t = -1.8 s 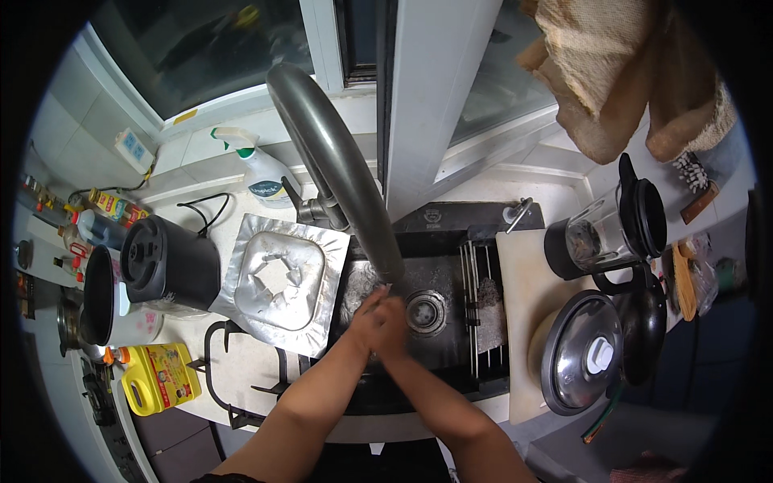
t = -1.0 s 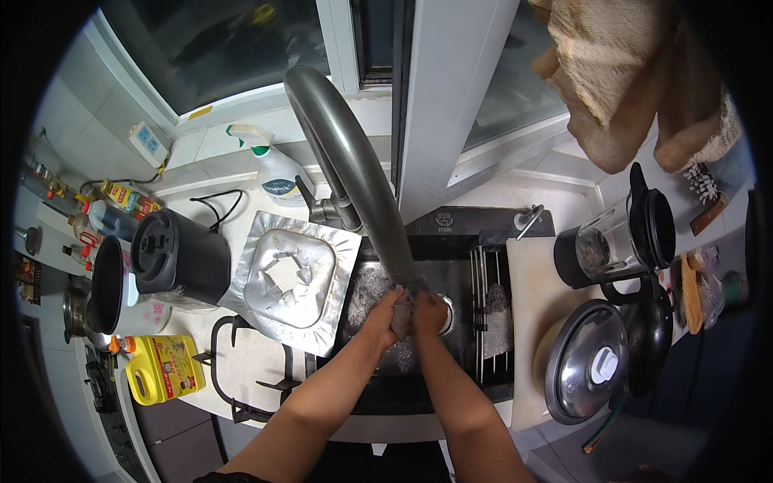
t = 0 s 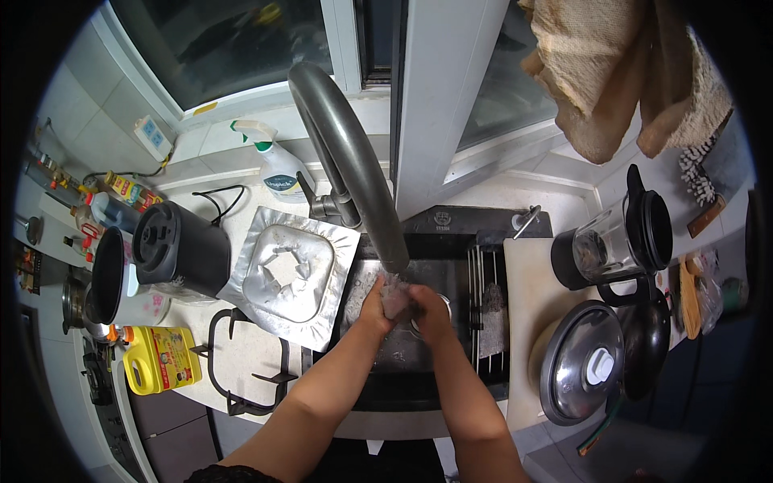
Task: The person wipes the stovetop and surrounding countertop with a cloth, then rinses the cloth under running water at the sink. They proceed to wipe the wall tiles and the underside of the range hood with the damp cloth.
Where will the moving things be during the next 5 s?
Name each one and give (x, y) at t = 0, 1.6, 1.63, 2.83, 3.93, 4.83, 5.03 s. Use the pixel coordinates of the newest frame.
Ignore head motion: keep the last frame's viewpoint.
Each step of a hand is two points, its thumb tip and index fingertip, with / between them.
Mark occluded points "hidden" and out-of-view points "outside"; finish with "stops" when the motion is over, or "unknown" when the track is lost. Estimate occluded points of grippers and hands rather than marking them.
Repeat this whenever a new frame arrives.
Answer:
pink and grey cleaning cloth: (396, 299) (384, 304) (383, 302) (401, 288) (412, 289) (394, 312) (379, 317)
left hand: (377, 274)/(401, 279) (400, 327)/(395, 319) (397, 332)/(392, 323) (386, 270)/(399, 267) (402, 263)/(404, 265) (389, 294)/(401, 294) (386, 292)/(396, 293)
right hand: (410, 296)/(410, 285) (409, 285)/(382, 291) (405, 283)/(381, 289) (394, 282)/(396, 271) (420, 283)/(417, 275) (395, 296)/(403, 299) (384, 302)/(390, 302)

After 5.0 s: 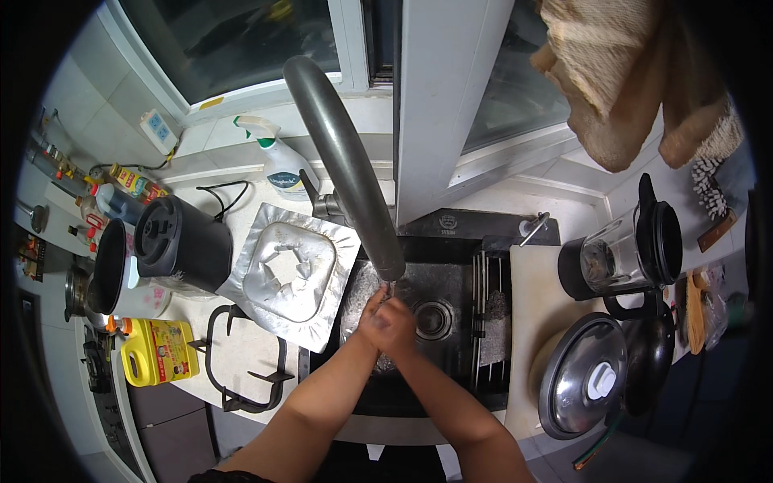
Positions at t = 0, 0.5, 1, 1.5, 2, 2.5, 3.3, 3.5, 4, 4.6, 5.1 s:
pink and grey cleaning cloth: (382, 319) (395, 314) (407, 303) (377, 299) (400, 299) (396, 312) (385, 288) (389, 289) (390, 295) (398, 296) (401, 295)
left hand: (390, 294)/(400, 295) (386, 299)/(396, 297) (385, 318)/(387, 312) (364, 282)/(387, 285) (384, 292)/(405, 300) (384, 289)/(408, 294) (371, 266)/(388, 271) (368, 264)/(391, 269) (374, 265)/(393, 271) (390, 311)/(393, 276) (372, 296)/(373, 294)
right hand: (387, 305)/(393, 304) (387, 283)/(394, 283) (416, 294)/(418, 266) (387, 317)/(391, 319) (390, 317)/(398, 318) (408, 297)/(415, 301) (392, 305)/(398, 297) (389, 307)/(395, 298) (412, 303)/(417, 295) (409, 280)/(408, 277) (424, 272)/(415, 272)

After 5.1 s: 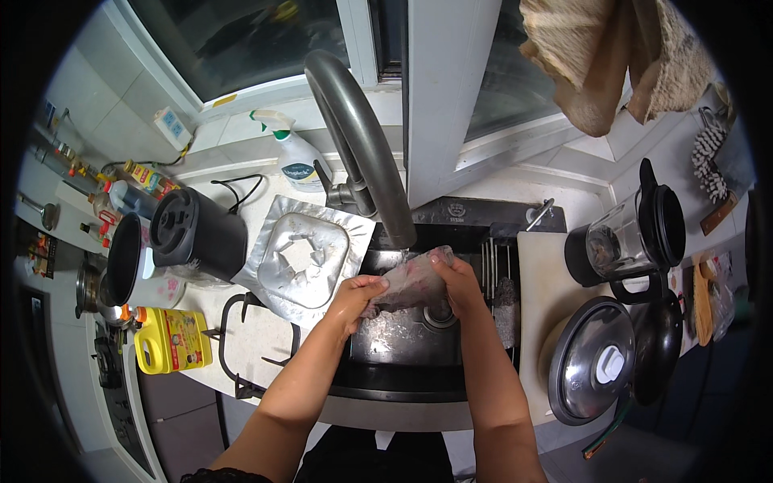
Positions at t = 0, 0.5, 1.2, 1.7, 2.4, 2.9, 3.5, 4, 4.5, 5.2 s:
pink and grey cleaning cloth: (412, 281) (406, 280) (397, 288) (394, 282) (414, 293) (393, 288) (403, 286) (405, 292) (406, 296) (410, 277)
left hand: (384, 283)/(385, 281) (394, 278)/(388, 272) (377, 255)/(407, 260) (380, 256)/(401, 258) (391, 274)/(396, 273) (355, 257)/(390, 262) (386, 272)/(410, 277) (401, 281)/(411, 285) (403, 276)/(407, 272) (397, 310)/(392, 299)
right hand: (434, 258)/(426, 259) (419, 273)/(417, 253) (414, 292)/(426, 267) (395, 310)/(401, 288) (414, 271)/(410, 265) (425, 286)/(410, 277) (403, 283)/(411, 286) (410, 284)/(412, 294) (430, 276)/(424, 279) (426, 260)/(403, 265)

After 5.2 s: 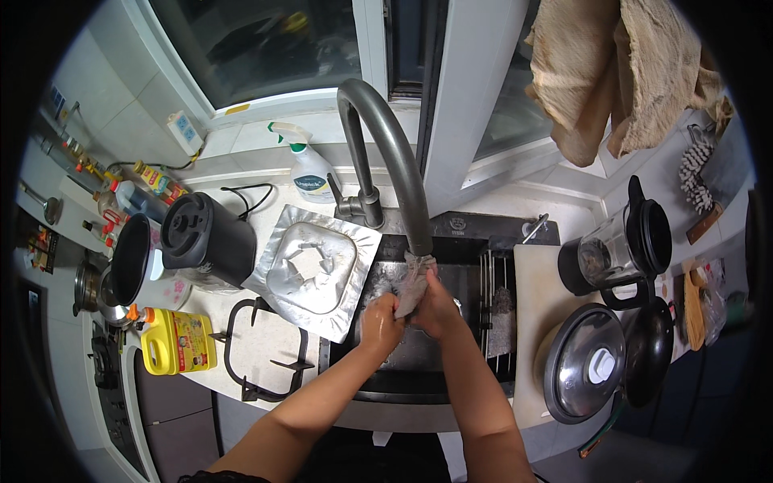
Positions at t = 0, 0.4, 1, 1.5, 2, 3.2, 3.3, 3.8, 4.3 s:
pink and grey cleaning cloth: (413, 285) (402, 286) (402, 295) (405, 295) (418, 316) (423, 308) (426, 315) (430, 326) (427, 326)
left hand: (400, 316)/(396, 306) (392, 301)/(382, 289) (374, 241)/(352, 233) (354, 190)/(354, 188) (406, 309)/(416, 300) (430, 346)/(429, 338) (432, 345)/(435, 334) (442, 351)/(435, 344) (434, 350)/(427, 348)
right hand: (428, 269)/(406, 274) (404, 278)/(400, 269) (412, 292)/(406, 266) (412, 301)/(404, 286) (439, 306)/(431, 297) (412, 314)/(416, 288) (419, 310)/(418, 276) (417, 293)/(421, 315) (420, 289)/(423, 316)

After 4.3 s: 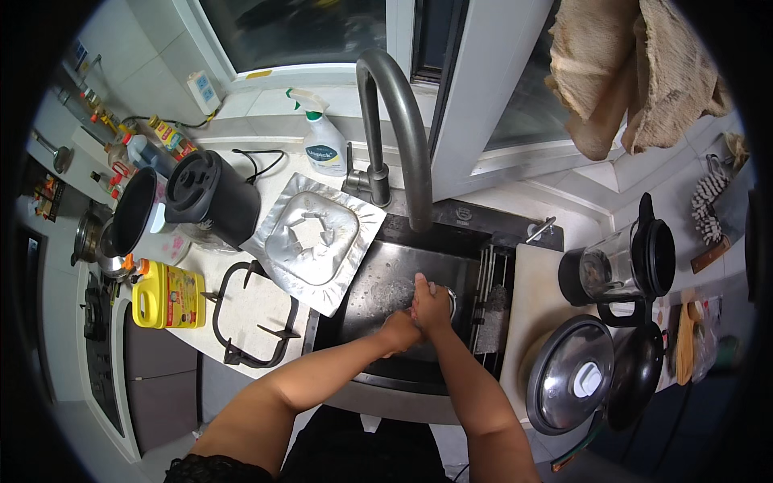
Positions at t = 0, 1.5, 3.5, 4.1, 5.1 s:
pink and grey cleaning cloth: (419, 313) (405, 313) (96, 424) hidden hidden
left hand: (423, 338)/(416, 335) (368, 296)/(366, 283) (110, 453)/(108, 457) unknown
right hand: (417, 274)/(417, 301) (422, 310)/(440, 303) (92, 427)/(95, 430) unknown

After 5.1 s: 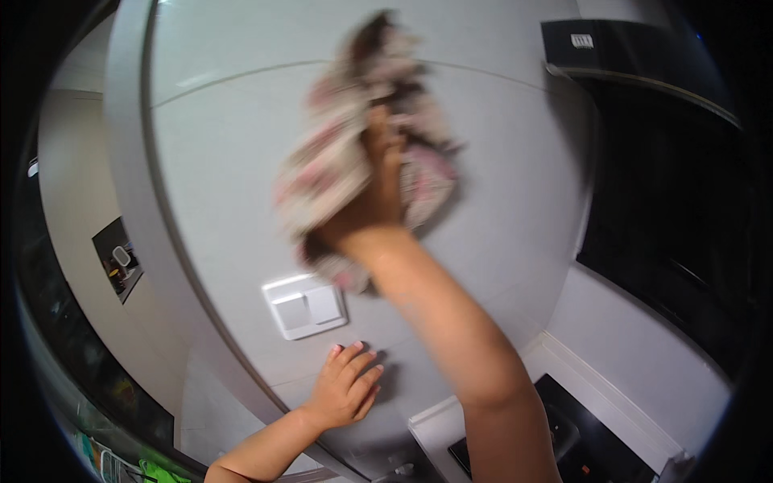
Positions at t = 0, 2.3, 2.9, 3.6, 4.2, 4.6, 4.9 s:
pink and grey cleaning cloth: (366, 151) (545, 267) (568, 150) (553, 108) (544, 151) (560, 107) (567, 128)
left hand: (374, 389)/(380, 370) (391, 387)/(403, 360) (387, 391)/(400, 366) (390, 403)/(404, 370) (393, 400)/(402, 375) (391, 394)/(399, 379) (394, 390)/(404, 374)
right hand: (309, 180)/(325, 115) (546, 238)/(548, 238) (557, 136)/(566, 125) (542, 77)/(550, 72) (531, 135)/(543, 113) (563, 75)/(570, 71) (550, 97)/(555, 83)

